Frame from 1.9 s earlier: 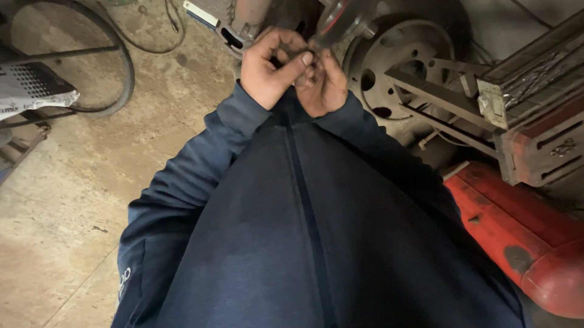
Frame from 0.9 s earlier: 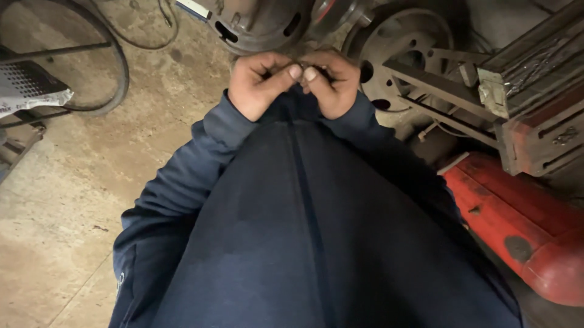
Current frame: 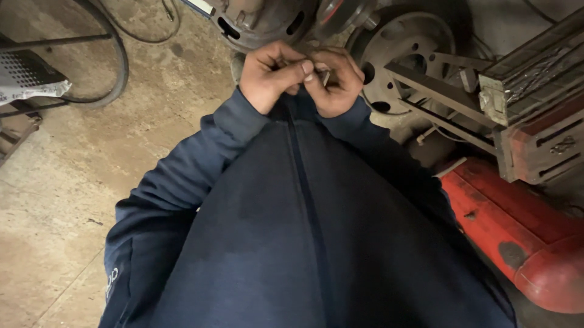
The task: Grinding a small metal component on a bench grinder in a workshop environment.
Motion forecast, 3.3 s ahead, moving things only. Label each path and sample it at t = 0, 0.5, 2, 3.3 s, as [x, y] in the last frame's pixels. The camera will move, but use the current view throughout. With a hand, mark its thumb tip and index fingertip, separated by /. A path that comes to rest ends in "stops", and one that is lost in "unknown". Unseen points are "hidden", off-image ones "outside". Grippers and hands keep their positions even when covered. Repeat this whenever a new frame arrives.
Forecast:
small metal bolt: [318, 69] [316, 47] [310, 44] [324, 94]
left hand: [304, 66]/[305, 65] [291, 60]/[295, 58] [306, 52]/[300, 52] [315, 100]/[319, 95]
right hand: [306, 72]/[316, 55] [326, 54]/[314, 54] [326, 42]/[309, 43] [321, 105]/[334, 83]

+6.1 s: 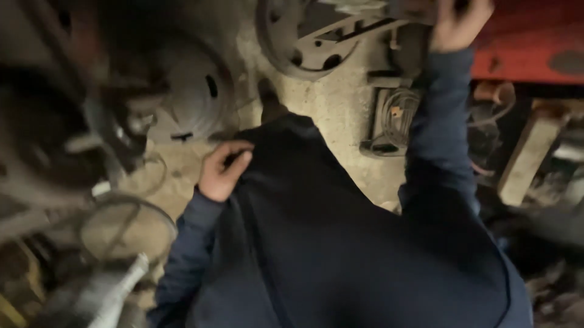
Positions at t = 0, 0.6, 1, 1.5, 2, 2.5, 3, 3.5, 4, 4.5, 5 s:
small metal bolt: hidden [183, 150] [172, 137] [167, 130] [168, 128] [165, 131] [167, 127] [166, 127] [169, 130] [169, 127] [167, 125]
left hand: [248, 152]/[248, 145] [186, 158]/[181, 155] [174, 145]/[168, 143] [167, 139]/[157, 137] [165, 136]/[160, 134] [160, 139]/[158, 135] [162, 138]/[154, 137] [158, 138]/[151, 137] [163, 141]/[157, 140] [165, 137]/[161, 138] [158, 136]/[153, 136]

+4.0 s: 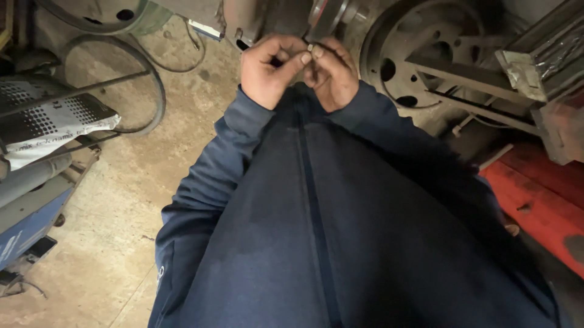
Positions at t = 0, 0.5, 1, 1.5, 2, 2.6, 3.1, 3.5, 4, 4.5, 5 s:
left hand: [305, 54]/[301, 48] [307, 51]/[303, 49] [306, 45]/[303, 42] [303, 52]/[298, 45] [304, 54]/[298, 48] [304, 42]/[297, 34] [303, 56]/[299, 49] [305, 47]/[298, 39] [306, 43]/[298, 35] [303, 48]/[300, 36] [304, 53]/[301, 42]
right hand: [321, 47]/[315, 47] [321, 45]/[312, 51] [321, 42]/[306, 49] [319, 45]/[310, 45] [319, 47]/[309, 51] [318, 40]/[301, 45] [318, 47]/[312, 47] [320, 44]/[307, 48] [323, 42]/[311, 47] stops

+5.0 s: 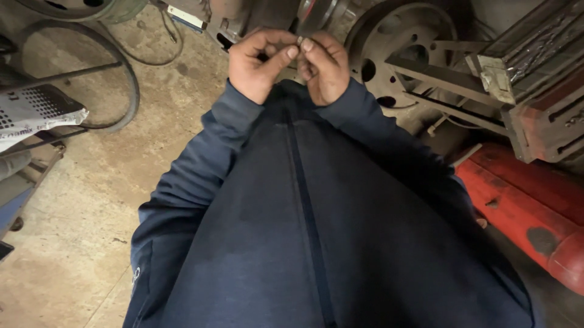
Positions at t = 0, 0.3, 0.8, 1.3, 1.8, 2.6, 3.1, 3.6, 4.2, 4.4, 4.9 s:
small metal bolt: [300, 41] [300, 39] [296, 36] [302, 44] [303, 38] [303, 36] [293, 52] [290, 52] [305, 42] stops
left hand: [293, 51]/[291, 40] [294, 43]/[291, 36] [290, 43]/[286, 35] [293, 49]/[290, 41] [293, 47]/[290, 30] [293, 37]/[287, 36] [284, 59]/[282, 41] [281, 61]/[284, 49] [295, 58]/[285, 40] stops
right hand: [308, 44]/[300, 47] [309, 41]/[300, 39] [310, 40]/[301, 42] [311, 47]/[299, 53] [316, 41]/[291, 45] [317, 38]/[295, 43] [307, 53]/[293, 52] [300, 61]/[289, 57] [314, 48]/[292, 49] [315, 41]/[294, 46] [313, 40]/[290, 42]

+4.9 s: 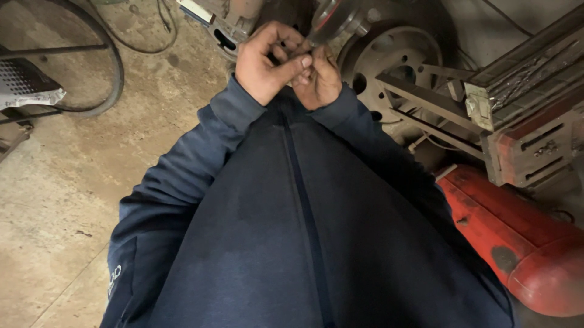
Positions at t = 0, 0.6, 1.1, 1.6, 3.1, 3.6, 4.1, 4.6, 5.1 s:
small metal bolt: [311, 49] [312, 49] [321, 120] hidden hidden hidden hidden hidden hidden
small metal bolt: hidden hidden hidden hidden hidden hidden hidden [306, 83] [294, 66]
left hand: [306, 58]/[296, 44] [307, 61]/[298, 45] [313, 120]/[313, 101] [342, 129]/[356, 123] [358, 139]/[367, 129] [343, 129]/[351, 119] [336, 126]/[343, 115] [298, 85]/[300, 77] [289, 71]/[287, 63]
right hand: [322, 47]/[298, 46] [322, 52]/[311, 66] [322, 125]/[317, 107] [342, 139]/[343, 123] unknown

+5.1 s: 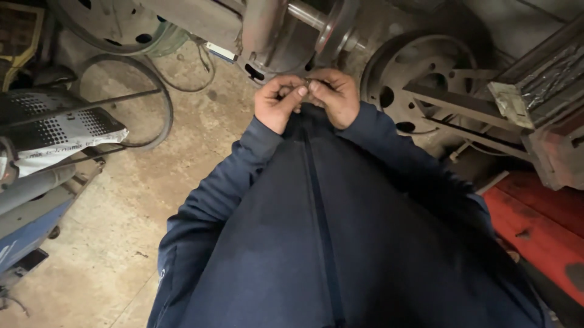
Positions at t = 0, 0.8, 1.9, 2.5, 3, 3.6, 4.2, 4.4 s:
small metal bolt: [308, 84] [316, 69] [316, 69] [318, 69] stops
left hand: [303, 89]/[301, 83] [310, 73]/[310, 68] stops
right hand: [314, 84]/[307, 80] [325, 70]/[320, 72] [325, 71]/[322, 71] [327, 68]/[320, 67] [326, 68]/[321, 70] stops

